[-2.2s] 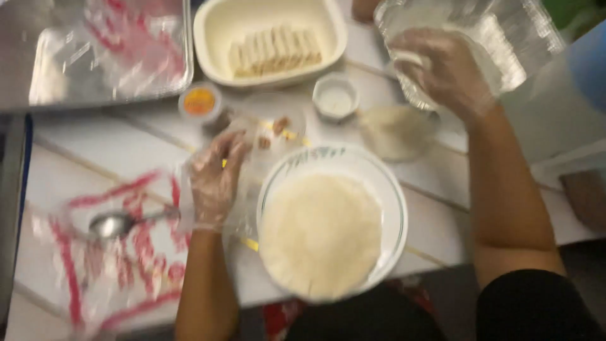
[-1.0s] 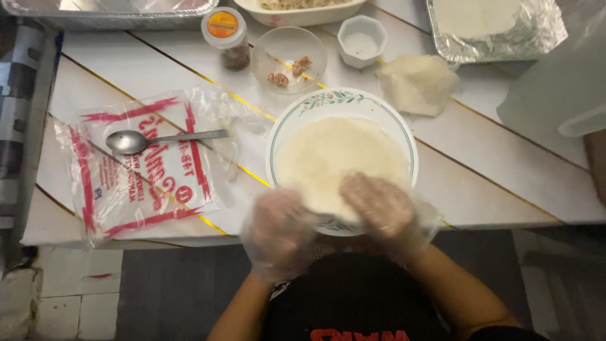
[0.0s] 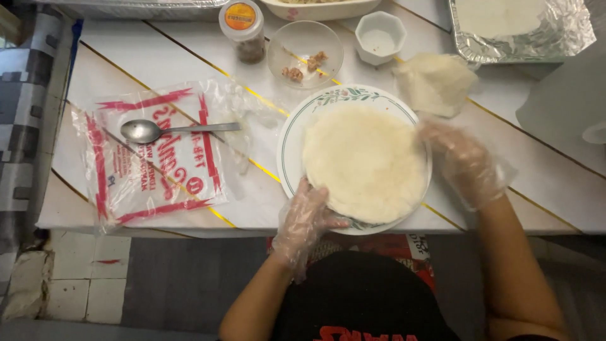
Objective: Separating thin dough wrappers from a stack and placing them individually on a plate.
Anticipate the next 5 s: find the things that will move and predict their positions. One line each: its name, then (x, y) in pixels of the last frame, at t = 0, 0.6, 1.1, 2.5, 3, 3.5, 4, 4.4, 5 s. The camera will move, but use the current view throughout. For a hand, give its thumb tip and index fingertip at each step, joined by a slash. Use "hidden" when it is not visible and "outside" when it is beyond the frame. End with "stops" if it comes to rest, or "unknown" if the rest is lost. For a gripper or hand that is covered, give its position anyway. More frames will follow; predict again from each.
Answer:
stack of round dough wrappers: (365, 163) (368, 172) stops
left hand: (318, 189)/(320, 170) (335, 213)/(329, 200) (333, 220)/(321, 209) (331, 230)/(327, 226) (335, 226)/(332, 222) (335, 223)/(340, 226) (327, 223)/(336, 227) (335, 220)/(331, 218) (341, 218)/(337, 224)
right hand: (434, 141)/(424, 140) (342, 212)/(347, 194) (343, 215)/(348, 210) (360, 204)/(351, 208) (340, 217)/(344, 208) (340, 213)/(348, 210) (340, 202)/(345, 211) (343, 204)/(346, 204) (342, 197)/(343, 199)

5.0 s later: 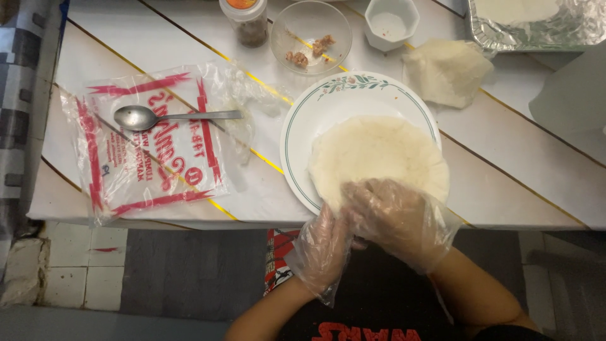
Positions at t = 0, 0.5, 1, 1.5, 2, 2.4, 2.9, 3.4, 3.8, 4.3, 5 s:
stack of round dough wrappers: (379, 170) (378, 170) (378, 170) (379, 171) (380, 172) (379, 171) (380, 172) (382, 172) (384, 176) (389, 180) (381, 164)
left hand: (349, 214)/(344, 219) (345, 216)/(342, 225) (346, 215)/(346, 224) (348, 221)/(354, 221) (349, 225)/(349, 219) (349, 223)/(356, 219) (352, 227)/(354, 220) (353, 223)/(359, 228) (349, 217)/(352, 219) (334, 216)/(348, 225) (365, 219)/(367, 228)
right hand: (352, 193)/(353, 195) (348, 189)/(351, 196) (348, 195)/(351, 192) (348, 195)/(349, 191) (344, 204)/(345, 204) (345, 198)/(347, 199) (349, 196)/(349, 199) (352, 212)/(356, 195) (409, 222)/(380, 197) (409, 211)/(395, 208) (374, 222)/(373, 207)

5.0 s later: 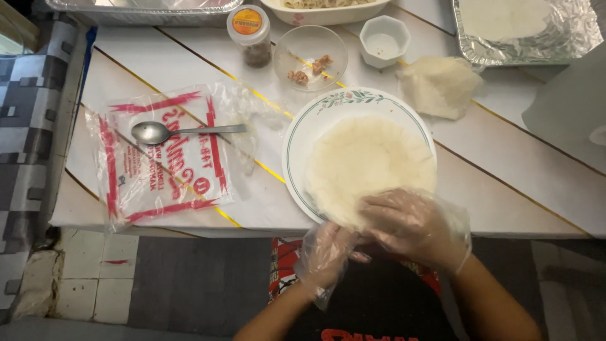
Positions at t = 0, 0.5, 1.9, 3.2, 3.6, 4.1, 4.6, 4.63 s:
stack of round dough wrappers: (371, 172) (369, 174) (372, 176) (371, 195) (371, 200) (373, 203) (368, 218) (368, 219)
left hand: (358, 225)/(361, 235) (354, 225)/(357, 244) (355, 231)/(360, 243) (343, 212)/(332, 228) (344, 215)/(337, 228) (341, 220)/(331, 227) (333, 223)/(329, 214) (333, 221)/(329, 213)
right hand: (365, 227)/(363, 212) (356, 227)/(363, 210) (352, 209)/(355, 209) (370, 235)/(375, 216) (366, 213)/(365, 207) (368, 217)/(355, 202) (373, 225)/(367, 229) (370, 215)/(363, 216)

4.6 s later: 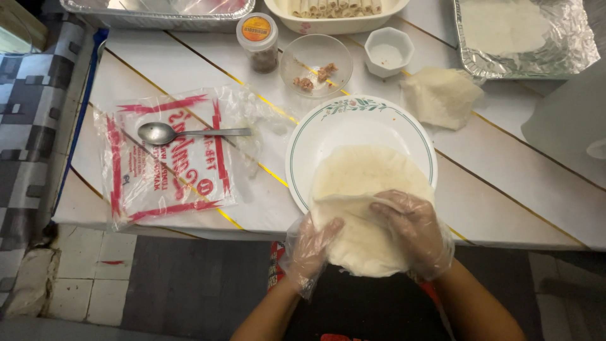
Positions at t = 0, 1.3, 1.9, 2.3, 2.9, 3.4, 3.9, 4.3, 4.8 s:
stack of round dough wrappers: (369, 223) (368, 229) (367, 231) (368, 234) (368, 223) (365, 218) (362, 216) (362, 210) (342, 195)
single thin dough wrapper: (367, 194) (366, 190) (362, 199) (364, 198) (361, 189) (363, 183) (368, 178) (369, 170) (366, 163)
left hand: (334, 224)/(330, 216) (348, 219)/(312, 201) (346, 229)/(336, 213) (349, 231)/(326, 203) (344, 222)/(329, 199) (365, 228)/(343, 246) (360, 230)/(337, 242) (356, 226)/(342, 236) (370, 242)/(368, 225)
right hand: (372, 218)/(365, 219) (380, 192)/(371, 205) (387, 207)/(367, 215) (374, 207)/(370, 207) (380, 217)/(376, 196) (377, 217)/(370, 202) (386, 174)/(377, 180) (387, 161)/(381, 163) (374, 192)/(367, 193)

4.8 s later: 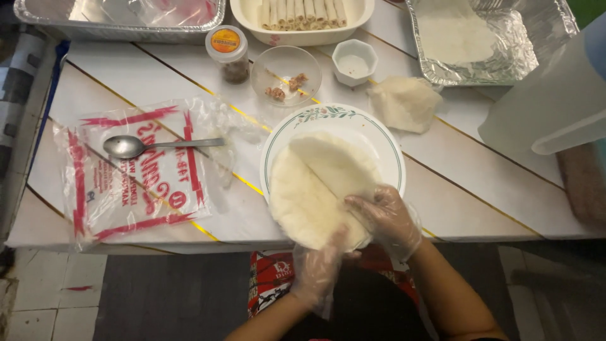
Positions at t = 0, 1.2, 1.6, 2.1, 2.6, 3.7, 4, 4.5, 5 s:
stack of round dough wrappers: (317, 204) (315, 200) (318, 200) (341, 226) (338, 215) (344, 214) (343, 220) (340, 217) (343, 214)
single thin dough wrapper: (336, 170) (339, 170) (338, 171) (335, 179) (331, 176) (338, 173) (334, 175) (338, 175) (352, 170)
left hand: (346, 248)/(344, 231) (322, 223)/(335, 227) (329, 224)/(323, 264) (320, 212)/(308, 177) (320, 208)/(309, 195) (302, 186)/(292, 181) (316, 193)/(306, 181) (325, 189)/(317, 175) (323, 185)/(309, 170)
right hand: (344, 198)/(339, 200) (352, 195)/(349, 192) (343, 186)/(340, 172) (353, 194)/(348, 189) (331, 194)/(326, 192) (346, 197)/(343, 153) (315, 203)/(309, 163) (336, 173)/(332, 169) (349, 148)/(349, 146)

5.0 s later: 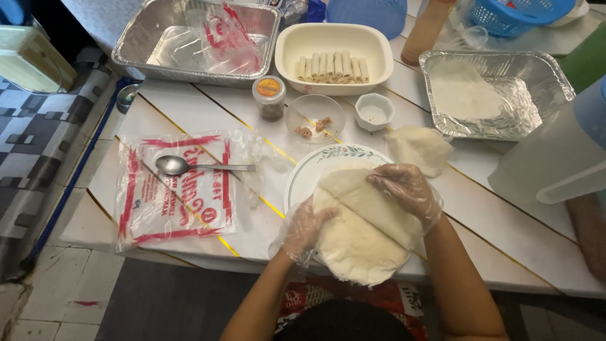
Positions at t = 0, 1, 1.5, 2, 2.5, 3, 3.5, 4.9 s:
single thin dough wrapper: (369, 199) (368, 198) (369, 199) (370, 194) (366, 195) (361, 196) (362, 195) (413, 181)
left hand: (342, 211)/(330, 198) (330, 189)/(323, 177) (337, 193)/(325, 176) (345, 205)/(324, 168) (333, 200)/(330, 170) (323, 185)/(322, 157) (336, 219)/(340, 212) (386, 174)/(384, 160)
right hand: (368, 180)/(368, 178) (363, 200)/(365, 193) (365, 190)/(364, 188) (370, 175)/(372, 176) (357, 185)/(362, 184) (352, 194)/(361, 186) (361, 184)/(360, 181) (399, 165)/(402, 159)

